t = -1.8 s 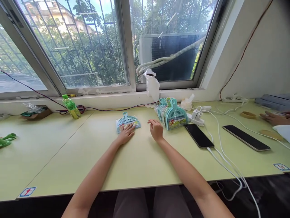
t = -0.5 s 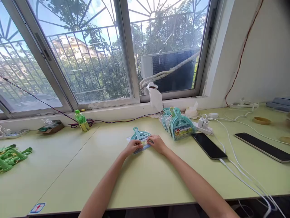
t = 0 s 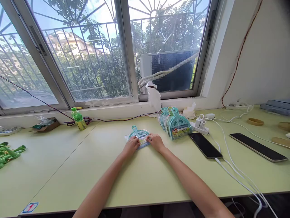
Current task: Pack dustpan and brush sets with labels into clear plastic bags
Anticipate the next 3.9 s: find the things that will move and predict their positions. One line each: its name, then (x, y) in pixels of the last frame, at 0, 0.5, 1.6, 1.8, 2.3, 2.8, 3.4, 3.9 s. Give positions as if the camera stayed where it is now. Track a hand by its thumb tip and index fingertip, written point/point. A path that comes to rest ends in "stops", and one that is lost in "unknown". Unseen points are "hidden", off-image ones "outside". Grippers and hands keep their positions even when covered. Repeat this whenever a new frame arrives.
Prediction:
left hand: (140, 143)/(140, 145) (138, 141)/(139, 143) (142, 145)/(146, 143) stops
right hand: (147, 139)/(147, 140) (149, 138)/(147, 137) (152, 137)/(151, 136) (153, 136)/(151, 135) (146, 140)/(147, 142) (148, 138)/(150, 140) (150, 138)/(150, 139) (147, 141)/(146, 142)

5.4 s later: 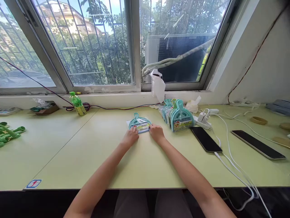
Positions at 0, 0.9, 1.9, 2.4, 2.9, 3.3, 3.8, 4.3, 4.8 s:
bagged teal dustpan and brush set: (140, 124) (137, 121) (115, 119) stops
teal dustpan: (182, 117) (182, 117) (183, 116) (182, 114) (144, 118) (138, 121) (141, 125) (142, 126) (143, 126)
teal hand brush with blue bristles: (182, 116) (182, 116) (183, 115) (183, 112) (143, 117) (137, 121) (140, 124) (141, 126) (142, 126)
colorful paper label: (183, 124) (183, 124) (186, 122) (186, 119) (152, 120) (145, 120) (146, 127) (147, 128) (149, 128)
clear plastic bag: (182, 119) (182, 119) (183, 117) (183, 115) (144, 117) (138, 120) (141, 124) (141, 124) (134, 121)
left hand: (138, 134)/(137, 133) (135, 129)/(141, 127) (118, 126)/(118, 123) (117, 126)/(117, 120) (139, 125)/(140, 120) (134, 125)/(132, 125) (133, 125)/(132, 125) (133, 127)/(135, 126) (128, 128)/(130, 126)
right hand: (152, 128)/(150, 129) (163, 122)/(161, 114) (173, 121)/(178, 113) (174, 118)/(176, 109) (145, 132)/(136, 129) (144, 129)/(141, 124) (151, 123)/(154, 119) (149, 124)/(150, 123) (151, 123)/(152, 122)

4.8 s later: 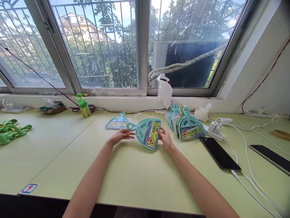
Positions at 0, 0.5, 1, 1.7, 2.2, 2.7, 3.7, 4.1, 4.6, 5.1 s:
teal dustpan: (148, 133) (151, 131) (149, 131) (138, 131) (139, 133) (142, 132) (130, 123) (131, 146) stops
teal hand brush with blue bristles: (146, 132) (150, 130) (148, 129) (137, 131) (139, 133) (142, 132) (149, 136) (156, 145) (157, 146) (159, 147)
colorful paper label: (154, 135) (157, 134) (154, 133) (159, 136) (160, 137) hidden hidden hidden (168, 135) (168, 135)
clear plastic bag: (138, 127) (116, 122) (108, 126) stops
left hand: (131, 133)/(134, 131) (107, 127)/(108, 124) (132, 127)/(134, 127) (130, 125)/(131, 126) (133, 125)/(133, 126) (136, 126)/(135, 125) (119, 118)/(122, 117) (131, 132)/(129, 137) (129, 131)/(127, 134) (129, 132)/(126, 137)
right hand: (156, 130)/(157, 128) (160, 129)/(161, 128) (158, 130)/(158, 129) (163, 131)/(162, 133) (161, 134)/(161, 129) (157, 132)/(154, 128) (152, 130)/(153, 132) (154, 136)/(159, 139) (157, 138)/(161, 139) (158, 139)/(161, 140)

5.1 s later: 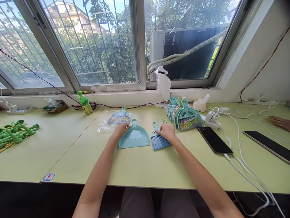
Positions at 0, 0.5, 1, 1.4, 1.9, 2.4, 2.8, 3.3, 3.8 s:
teal dustpan: (134, 137) (140, 139) (154, 143) (155, 144) (156, 144) (155, 143) (152, 140) (148, 129) (139, 123)
teal hand brush with blue bristles: (159, 137) (155, 136) (153, 143) (154, 143) (155, 143) (154, 142) (151, 139) (148, 129) (139, 123)
colorful paper label: (165, 122) (165, 122) (165, 122) (165, 122) (165, 122) (165, 122) (165, 122) (166, 122) (159, 123)
left hand: (131, 126)/(128, 130) (136, 129)/(132, 134) (138, 130)/(138, 127) (141, 131)/(146, 130) (141, 131)/(145, 130) (141, 131)/(145, 130) (141, 125)/(138, 120) (141, 125)/(141, 124) (137, 123)/(134, 121)
right hand: (158, 131)/(161, 131) (153, 128)/(156, 130) (149, 134)/(152, 134) (148, 135)/(151, 134) (149, 135)/(151, 134) (149, 135)/(151, 134) (149, 130)/(152, 130) (163, 121)/(162, 119) (160, 129)/(156, 125)

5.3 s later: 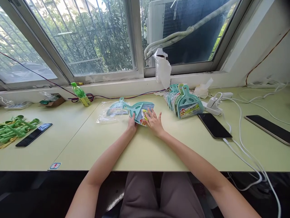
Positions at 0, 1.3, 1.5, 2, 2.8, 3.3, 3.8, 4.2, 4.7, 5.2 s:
teal dustpan: (141, 113) (141, 113) (142, 114) (143, 114) (145, 114) (144, 112) (145, 112) (147, 112) (146, 113) (148, 111)
teal hand brush with blue bristles: (140, 113) (140, 113) (141, 114) (142, 113) (144, 113) (143, 111) (144, 110) (145, 111) (144, 112) (147, 110)
colorful paper label: (145, 117) (147, 113) (145, 121) (148, 119) (149, 119) (148, 115) (150, 115) (151, 114) stops
clear plastic bag: (109, 113) (109, 113) (109, 113) (109, 113) (109, 113) (109, 113) (109, 113) (109, 113) (118, 106) (122, 104)
left hand: (135, 112)/(135, 112) (135, 112)/(135, 112) (135, 113)/(135, 112) (144, 117)/(139, 113) (146, 119)/(141, 112) (145, 118)/(139, 112) (139, 114)/(139, 111) (118, 114)/(115, 111) (122, 114)/(125, 109) (124, 113)/(128, 106)
right hand: (144, 120)/(144, 113) (149, 115)/(148, 109) (142, 122)/(144, 114) (147, 119)/(151, 111) (147, 117)/(150, 111) (154, 113)/(157, 109) (150, 116)/(150, 115) (151, 115)/(152, 115) (151, 116)/(151, 115) (154, 115)/(154, 114)

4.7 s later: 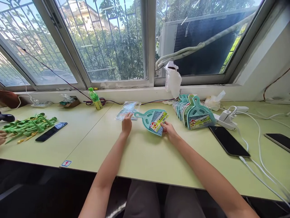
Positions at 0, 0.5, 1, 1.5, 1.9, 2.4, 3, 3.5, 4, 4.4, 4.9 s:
teal hand brush with blue bristles: (153, 119) (155, 118) (154, 114) (151, 116) (152, 116) (154, 114) (155, 114) (156, 116) (154, 118) stops
clear plastic bag: (128, 111) (133, 109) (131, 108) (133, 110) (140, 109) (150, 111) (154, 113) (154, 114) (150, 117) stops
left hand: (130, 119)/(134, 114) (133, 119)/(138, 112) (134, 115)/(122, 111) (132, 116)/(124, 115) (140, 115)/(131, 111) (152, 122)/(152, 119) (155, 125)/(151, 118) (155, 127)/(146, 112) (156, 128)/(157, 124) (150, 127)/(152, 125) (150, 126)/(151, 124)

